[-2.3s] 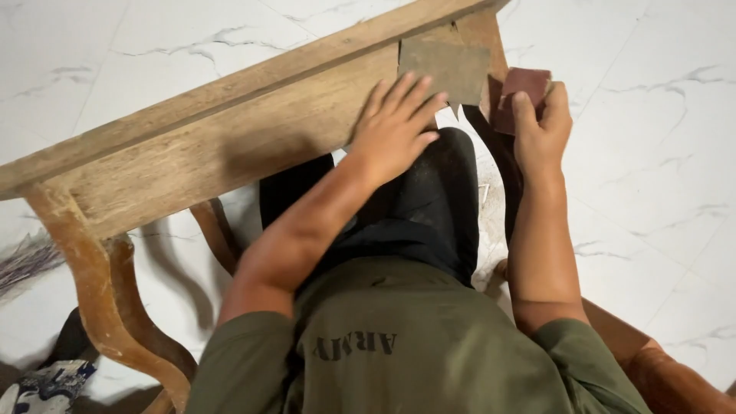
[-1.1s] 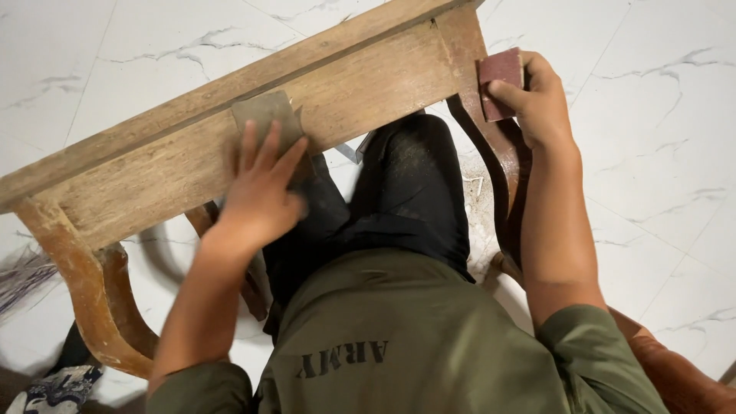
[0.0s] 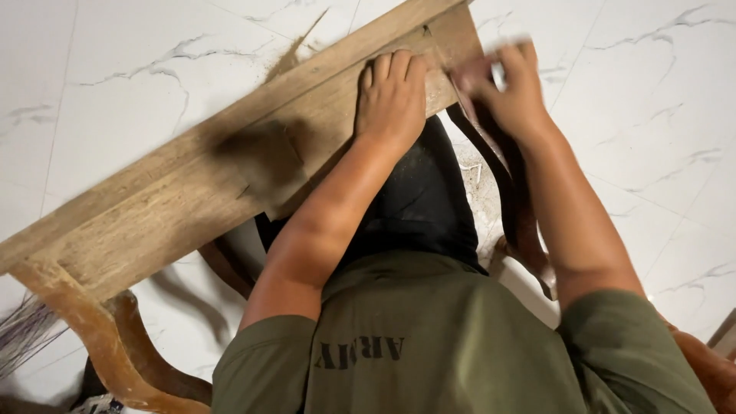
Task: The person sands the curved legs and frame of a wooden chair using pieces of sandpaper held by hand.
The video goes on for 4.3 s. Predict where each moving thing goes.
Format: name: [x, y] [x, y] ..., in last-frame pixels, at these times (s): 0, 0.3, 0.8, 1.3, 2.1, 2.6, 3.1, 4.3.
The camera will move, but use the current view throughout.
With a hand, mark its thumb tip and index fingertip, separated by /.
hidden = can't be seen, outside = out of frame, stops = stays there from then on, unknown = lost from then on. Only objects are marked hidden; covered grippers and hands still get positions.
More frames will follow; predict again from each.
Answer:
folded reddish-brown sandpaper: [474, 76] [485, 102] [455, 88] [450, 92] [449, 39] [443, 36] [442, 60] [484, 32]
left hand: [408, 86]/[421, 72] [406, 88]/[423, 75] [412, 82]/[426, 74] [407, 80]/[407, 71] [409, 78]/[407, 78] [411, 80]/[407, 79] [410, 77]/[406, 80] [427, 76]/[413, 72]
right hand: [467, 83]/[483, 72] [477, 113]/[484, 105] [460, 97]/[462, 77] [451, 110]/[453, 84] [456, 40]/[437, 50] [434, 46]/[437, 31] [464, 73]/[437, 60] [468, 38]/[485, 29]

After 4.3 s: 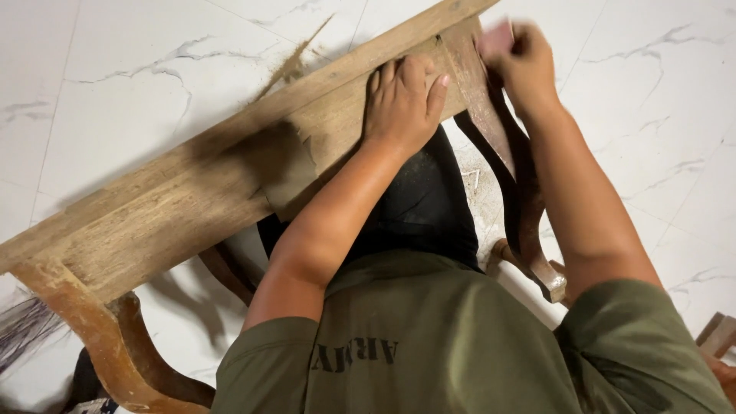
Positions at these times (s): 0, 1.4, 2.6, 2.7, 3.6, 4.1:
folded reddish-brown sandpaper: [496, 41] [479, 34] [483, 107] [476, 73] [501, 88] [499, 76]
left hand: [443, 82]/[429, 78] [439, 78]/[428, 76] [433, 78]/[430, 70] [433, 78]/[429, 68] [414, 100]/[432, 68] [410, 100]/[432, 69]
right hand: [480, 46]/[497, 38] [468, 41]/[501, 34] [472, 106]/[500, 104] [461, 67]/[495, 62] [487, 84]/[524, 78] [485, 81]/[520, 69]

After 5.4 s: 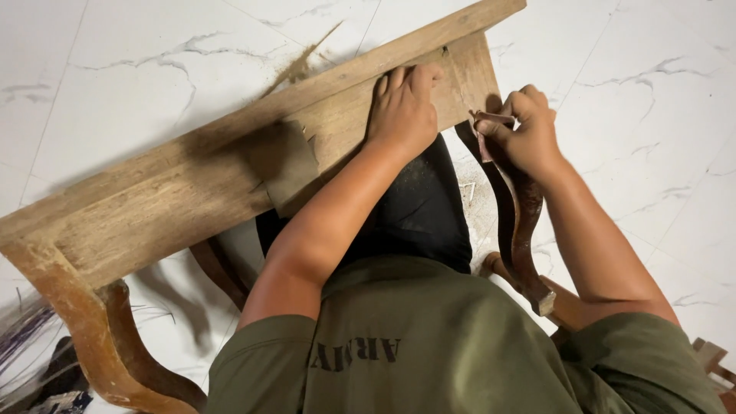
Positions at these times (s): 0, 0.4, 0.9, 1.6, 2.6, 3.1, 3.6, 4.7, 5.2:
folded reddish-brown sandpaper: [489, 129] [481, 124] [552, 47] [471, 54] [469, 68] [456, 68] [453, 73] [461, 73] [467, 54]
left hand: [417, 111]/[439, 80] [416, 110]/[440, 82] [408, 113]/[443, 84] [417, 107]/[442, 83] [417, 107]/[435, 70] [446, 93]/[430, 73] stops
right hand: [478, 126]/[508, 125] [471, 117]/[500, 118] [542, 39]/[563, 40] [464, 68]/[457, 53] [465, 73]/[452, 95] [448, 80]/[444, 67] [440, 97]/[419, 82] [461, 104]/[451, 79] [458, 73]/[459, 52]

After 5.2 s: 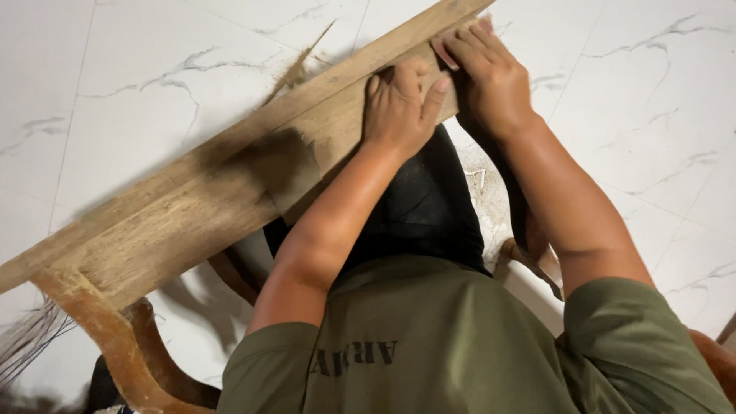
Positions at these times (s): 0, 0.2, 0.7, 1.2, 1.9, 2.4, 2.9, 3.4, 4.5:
folded reddish-brown sandpaper: [458, 41] [477, 98] [489, 87] [488, 94] [518, 129] [510, 99] [513, 91] [492, 106] [459, 50]
left hand: [442, 85]/[424, 71] [441, 86]/[420, 72] [443, 85]/[424, 71] [443, 84]/[423, 73] [423, 90]/[427, 73] [450, 112]/[448, 83] [431, 92]/[445, 75] [428, 93]/[425, 84] [422, 101]/[422, 85]
right hand: [451, 62]/[449, 40] [495, 116]/[473, 96] [508, 106]/[485, 83] [511, 115]/[484, 91] [550, 138]/[517, 123] [493, 112]/[515, 91] [483, 102]/[512, 92] [477, 110]/[511, 95] [442, 58]/[470, 60]

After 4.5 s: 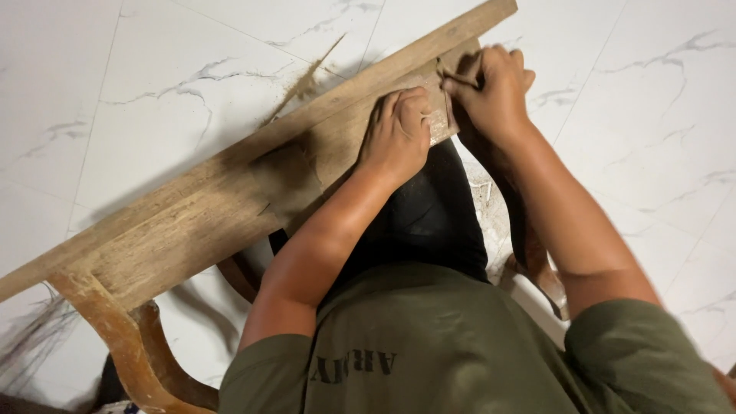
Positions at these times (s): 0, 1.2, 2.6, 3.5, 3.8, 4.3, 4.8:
folded reddish-brown sandpaper: [461, 76] [411, 124] [457, 77] [477, 70] [431, 114] [413, 117] [393, 118]
left hand: [424, 124]/[423, 110] [414, 156]/[420, 126] [479, 109]/[474, 71] [488, 105]/[496, 73] [443, 153]/[444, 117] [421, 143]/[424, 109] [394, 149]/[411, 114]
right hand: [445, 82]/[471, 85] [486, 131]/[487, 120] [608, 90]/[603, 82] [516, 115]/[511, 64] [503, 116]/[500, 76] [494, 115]/[498, 78] [457, 146]/[440, 129]

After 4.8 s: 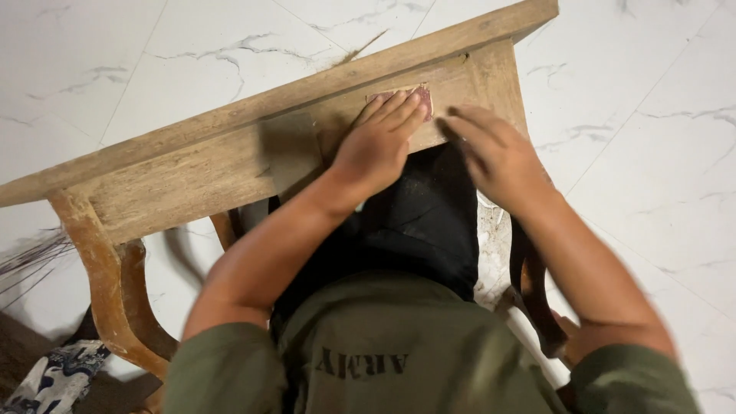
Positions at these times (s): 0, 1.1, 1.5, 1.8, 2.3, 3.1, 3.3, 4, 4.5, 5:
folded reddish-brown sandpaper: [406, 105] [412, 95] [510, 161] [503, 117] [504, 116] [495, 101] [476, 137] [512, 152] [520, 178] [521, 181]
left hand: [401, 137]/[425, 105] [369, 108]/[374, 78] [469, 104]/[482, 80] [469, 104]/[480, 71] [473, 98]/[478, 60] [462, 94]/[471, 62] [460, 96]/[473, 64] [478, 110]/[488, 101] stops
right hand: [464, 143]/[449, 119] [414, 109]/[402, 104] [493, 180]/[501, 151] [475, 137]/[493, 99] [473, 145]/[487, 103] [463, 139]/[474, 93] [439, 172]/[445, 136] [502, 170]/[505, 135] [506, 184]/[509, 176] [517, 172]/[514, 190]

